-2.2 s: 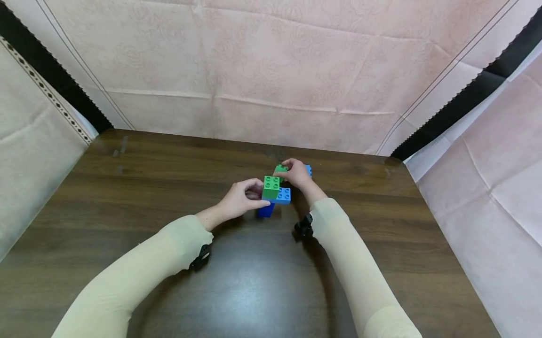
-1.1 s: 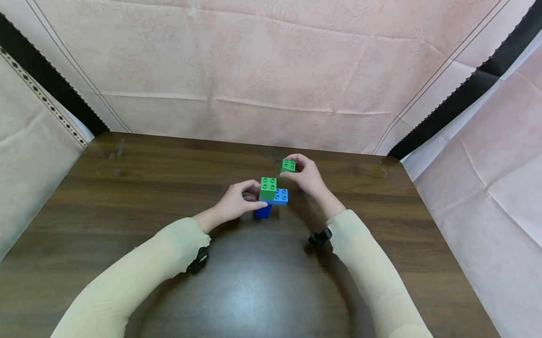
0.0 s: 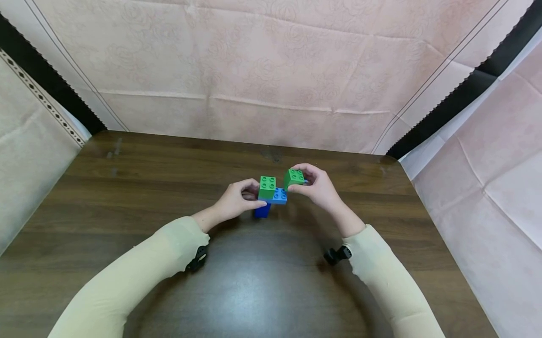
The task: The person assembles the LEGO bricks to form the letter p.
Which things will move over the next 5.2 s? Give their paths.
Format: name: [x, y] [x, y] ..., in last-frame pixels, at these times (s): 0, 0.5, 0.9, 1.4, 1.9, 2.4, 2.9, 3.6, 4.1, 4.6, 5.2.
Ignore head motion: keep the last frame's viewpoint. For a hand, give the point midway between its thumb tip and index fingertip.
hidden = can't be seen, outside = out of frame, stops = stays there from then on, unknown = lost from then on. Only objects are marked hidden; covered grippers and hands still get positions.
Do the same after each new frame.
small green square brick: [294, 178] [293, 184] [291, 186] stops
right hand: [287, 178] [285, 184] [283, 186] [282, 189] [284, 187] [288, 184] [309, 167] [303, 175] stops

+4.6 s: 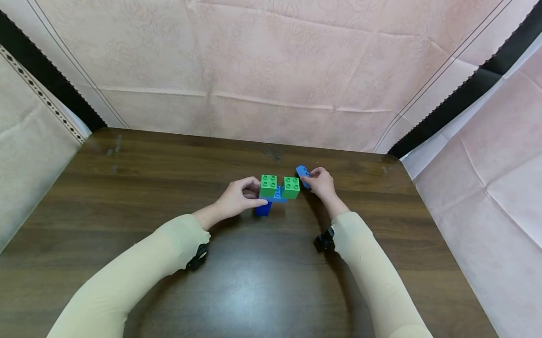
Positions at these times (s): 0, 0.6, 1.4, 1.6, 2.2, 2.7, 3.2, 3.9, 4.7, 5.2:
long light blue brick: [303, 176] [305, 176] [303, 168] [303, 163] [298, 157] [284, 169] [282, 175] [280, 178] stops
right hand: [304, 177] [304, 178] [302, 168] [303, 164] [295, 158] [281, 170] [278, 175] [277, 180] [268, 177] [267, 178]

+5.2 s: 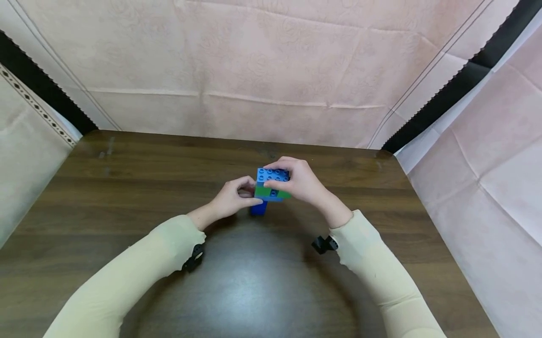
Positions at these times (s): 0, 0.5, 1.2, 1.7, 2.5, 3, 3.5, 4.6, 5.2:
small green square brick: [285, 193] [285, 193] [285, 193] [285, 193] [285, 194] [287, 190] [290, 184] [288, 179] [287, 177]
long light blue brick: [273, 177] [273, 177] [273, 177] [273, 177] [273, 177] [273, 173] [275, 167] [276, 162] [273, 163]
right hand: [262, 177] [275, 176] [277, 178] [277, 177] [277, 178] [277, 174] [281, 165] stops

